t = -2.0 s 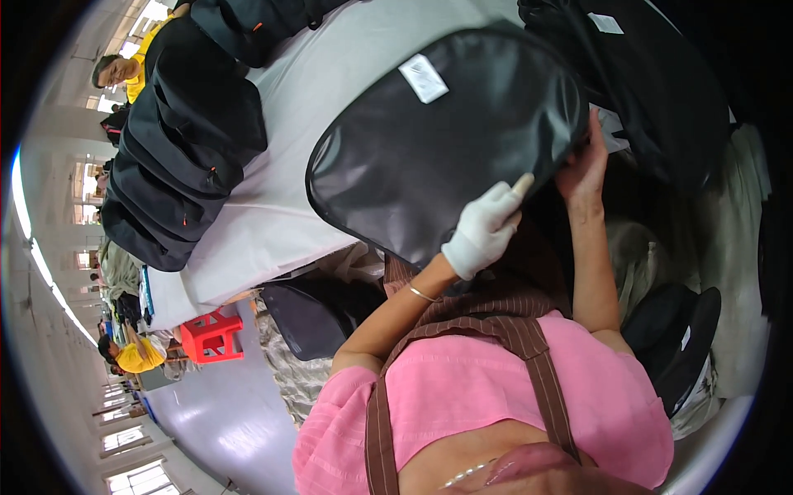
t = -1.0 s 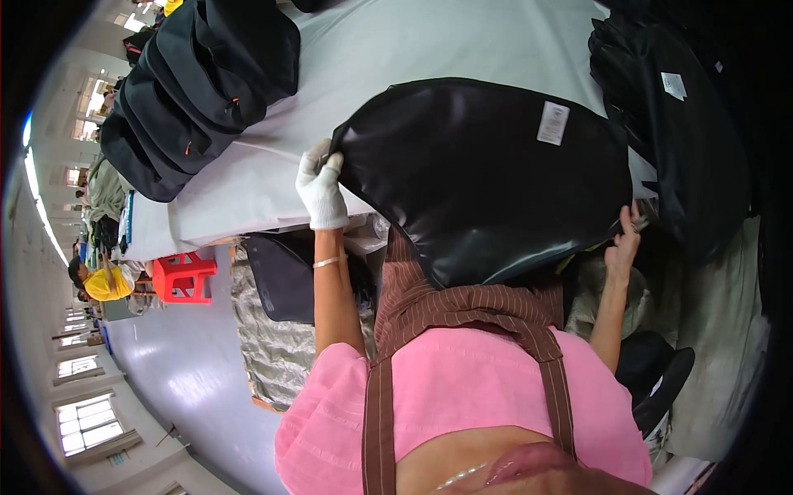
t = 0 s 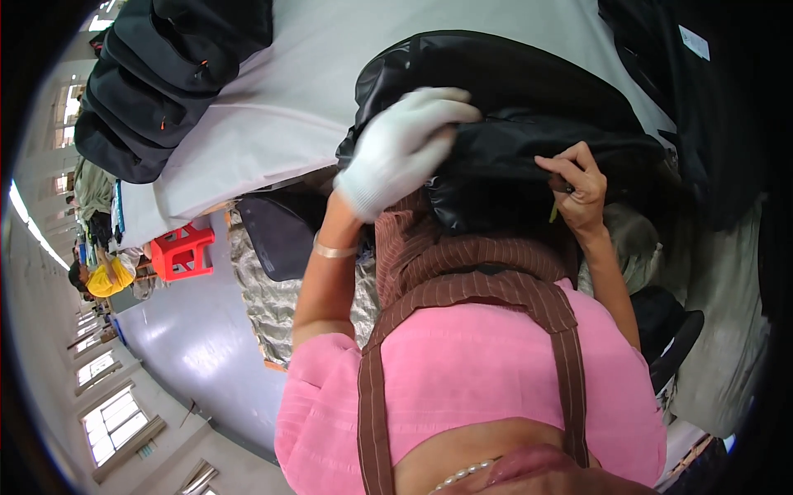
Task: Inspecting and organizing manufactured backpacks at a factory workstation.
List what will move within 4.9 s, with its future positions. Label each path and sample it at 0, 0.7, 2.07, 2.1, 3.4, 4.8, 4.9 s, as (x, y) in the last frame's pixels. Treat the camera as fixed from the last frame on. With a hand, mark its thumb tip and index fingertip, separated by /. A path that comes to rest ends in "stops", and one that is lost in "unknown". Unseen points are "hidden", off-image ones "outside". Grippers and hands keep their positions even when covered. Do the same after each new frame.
inside-out black bag with white label: (502, 130) (521, 129) (527, 143) (526, 144) (517, 157) (515, 147) (509, 148)
thread snips with neon yellow ribbon: (560, 183) (532, 150) (519, 130) (519, 130) (493, 174) (509, 182) (507, 170)
left hand: (431, 137)/(450, 116) (473, 132)/(479, 103) (471, 119)/(494, 128) (469, 119)/(490, 128) (476, 130)/(479, 91) (476, 201)/(493, 167) (470, 202)/(485, 172)
right hand: (554, 179)/(540, 161) (532, 149)/(522, 145) (517, 133)/(510, 126) (517, 132)/(510, 127) (499, 177)/(491, 157) (513, 187)/(506, 184) (510, 175)/(498, 169)

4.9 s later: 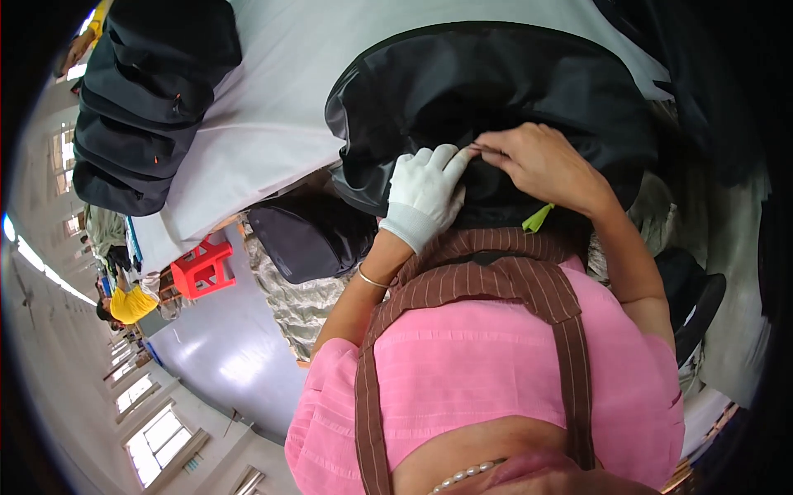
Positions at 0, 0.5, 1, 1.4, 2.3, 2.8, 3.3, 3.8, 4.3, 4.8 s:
inside-out black bag with white label: (489, 124) (483, 128) (483, 126) (479, 124) stops
thread snips with neon yellow ribbon: (488, 148) (471, 103) (457, 113) (465, 87) (443, 90) (437, 97) (447, 109) (449, 113) (448, 119) (431, 143)
left hand: (458, 187)/(468, 153) (451, 196)/(459, 186) (451, 196)/(462, 186) (414, 143)/(409, 119) (416, 138)/(406, 120) (426, 130)/(414, 123) (423, 130)/(411, 128) (418, 132)/(415, 131) (383, 133)/(398, 131) (384, 139)/(404, 135)
right hand: (491, 154)/(480, 148) (457, 107)/(447, 108) (446, 135)/(447, 137) (440, 110)/(445, 109) (424, 95)/(406, 93) (427, 112)/(404, 104) (433, 123)/(410, 117) (432, 123)/(411, 118) (428, 126)/(414, 100) (424, 153)/(422, 130)

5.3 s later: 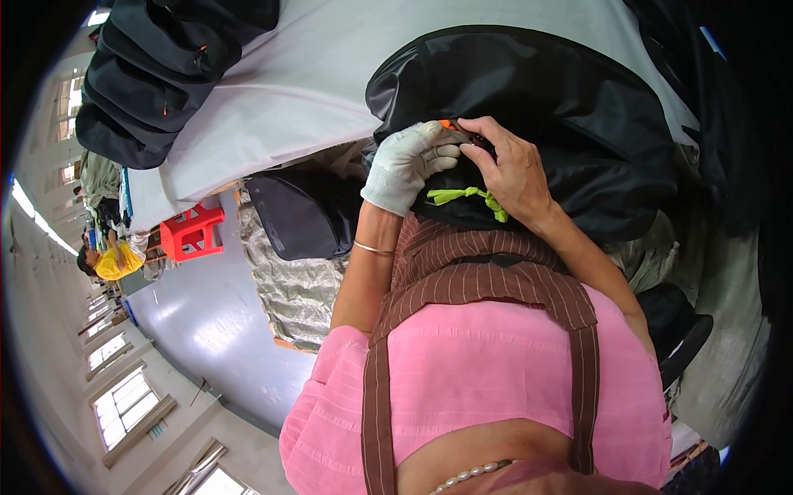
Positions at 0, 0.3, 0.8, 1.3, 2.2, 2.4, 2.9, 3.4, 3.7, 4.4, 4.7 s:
inside-out black bag with white label: (518, 130) (518, 131) (519, 131) (519, 130) (519, 132) (519, 132) (524, 129) (531, 131) (533, 130) (533, 125) (534, 123)
thread snips with neon yellow ribbon: (473, 137) (474, 137) (472, 135) (536, 112) (524, 119) (531, 119) (581, 152) (520, 227) (536, 212) (574, 123) (554, 131)
right hand: (467, 147)/(468, 125) (470, 147)/(469, 123) (470, 144)/(468, 125) (522, 119)/(519, 106) (513, 120)/(515, 110) (520, 121)/(529, 109) (544, 140)/(557, 126) (518, 214)/(518, 214) (522, 203)/(509, 190) (563, 125)/(563, 89) (556, 136)/(562, 117)

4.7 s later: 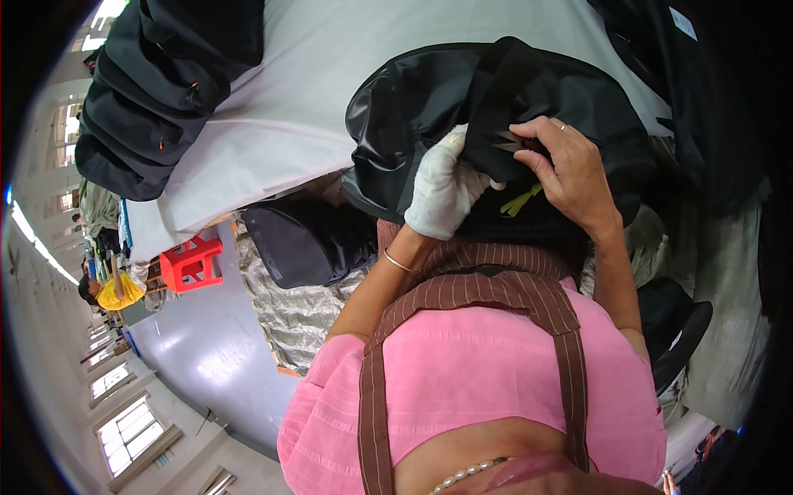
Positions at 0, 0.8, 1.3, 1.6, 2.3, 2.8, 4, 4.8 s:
inside-out black bag with white label: (498, 139) (499, 140) (501, 143) (499, 143) (505, 143) (527, 149) (658, 401) (654, 375)
thread snips with neon yellow ribbon: (518, 144) (517, 152) (567, 132) (564, 142) (596, 154) (654, 173) hidden (729, 201)
left hand: (455, 132)/(488, 131) (461, 137)/(495, 142) (504, 171)/(512, 155) (531, 210)/(530, 153) (504, 194)/(501, 141) (344, 155)/(357, 141) (659, 319)/(663, 314) (571, 188)/(578, 188)
right hand: (520, 148)/(525, 129) (520, 155)/(526, 143) (535, 139)/(555, 108) (537, 151)/(554, 111) (573, 156)/(583, 119) (646, 155)/(647, 144) unknown

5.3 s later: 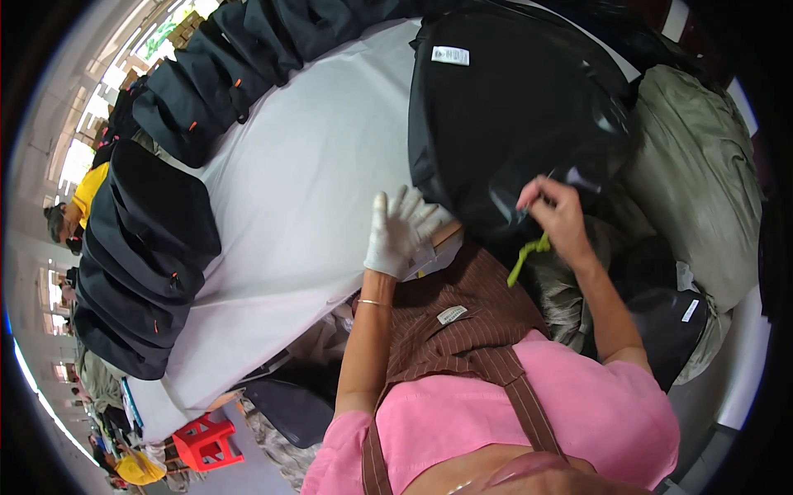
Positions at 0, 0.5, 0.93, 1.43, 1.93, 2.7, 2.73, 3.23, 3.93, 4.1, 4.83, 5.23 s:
inside-out black bag with white label: (514, 118) (425, 219) (401, 224) (402, 228) (405, 231) (371, 214) (378, 212) (435, 195) (434, 198) (426, 207) (435, 203) (420, 196)
thread snips with neon yellow ribbon: (535, 205) (473, 286) (503, 187) (497, 188) (472, 220) (495, 208) (500, 202) (452, 207) (532, 161) (538, 158) (415, 82) (580, 105)
left hand: (383, 196)/(411, 190) (350, 251)/(352, 237) (304, 244)/(310, 241) (330, 256)/(309, 246) (334, 268)/(316, 256) (295, 253)/(286, 245) (311, 255)/(302, 246) (437, 260)/(433, 250) (369, 271)/(360, 246) (406, 292)/(362, 242) (359, 272)/(367, 260) (339, 275)/(348, 267)
right hand: (531, 204)/(522, 206) (470, 290)/(457, 293) (493, 189)/(489, 174) (489, 190)/(492, 173) (468, 216)/(464, 207) (471, 210)/(470, 192) (474, 203)/(474, 181) (434, 207)/(436, 151) (496, 156)/(499, 119) (501, 153)/(502, 116) (399, 102)/(386, 81) (547, 108)/(539, 90)

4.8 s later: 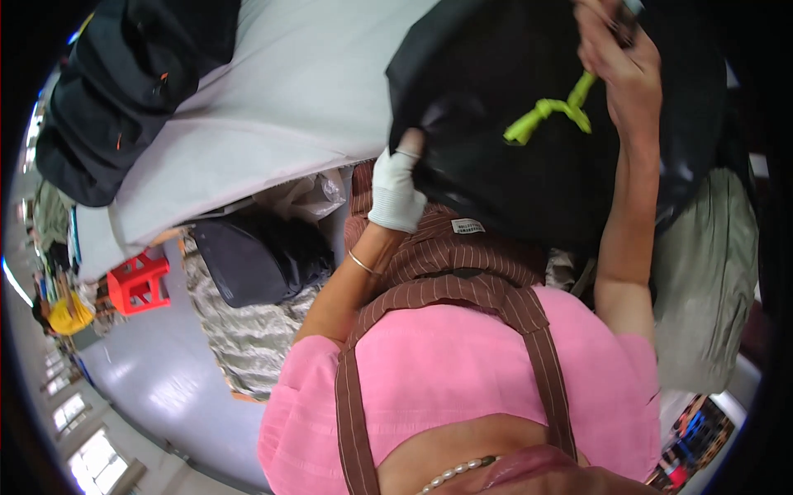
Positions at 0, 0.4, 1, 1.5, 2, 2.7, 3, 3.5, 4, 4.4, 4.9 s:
inside-out black bag with white label: (545, 118) (497, 98) (533, 84) (548, 73) (547, 80) (513, 37) (496, 36) (502, 40) (437, 129) (449, 137) (446, 133)
thread snips with neon yellow ribbon: (626, 20) (706, 157) (644, 159) (651, 141) (657, 139) (627, 172) (620, 178) (621, 151) hidden hidden hidden
left hand: (415, 136)/(425, 128) (374, 130)/(387, 125) (380, 120)/(388, 120) (508, 99)/(492, 82) (430, 0)/(406, 31) (397, 166)/(386, 152) (390, 188)/(394, 168) (409, 170)/(416, 159) (582, 59)/(581, 46) (242, 31)/(239, 35) (293, 92)/(318, 81)
right hand: (600, 17)/outside (683, 132)/(683, 114) (626, 139)/(630, 140) (622, 119)/(639, 103) (630, 116)/(646, 104) (601, 149)/(615, 133) (595, 152)/(602, 144) (600, 132)/(606, 128) (536, 108)/(522, 101) (538, 156)/(525, 151) (576, 165)/(573, 157)

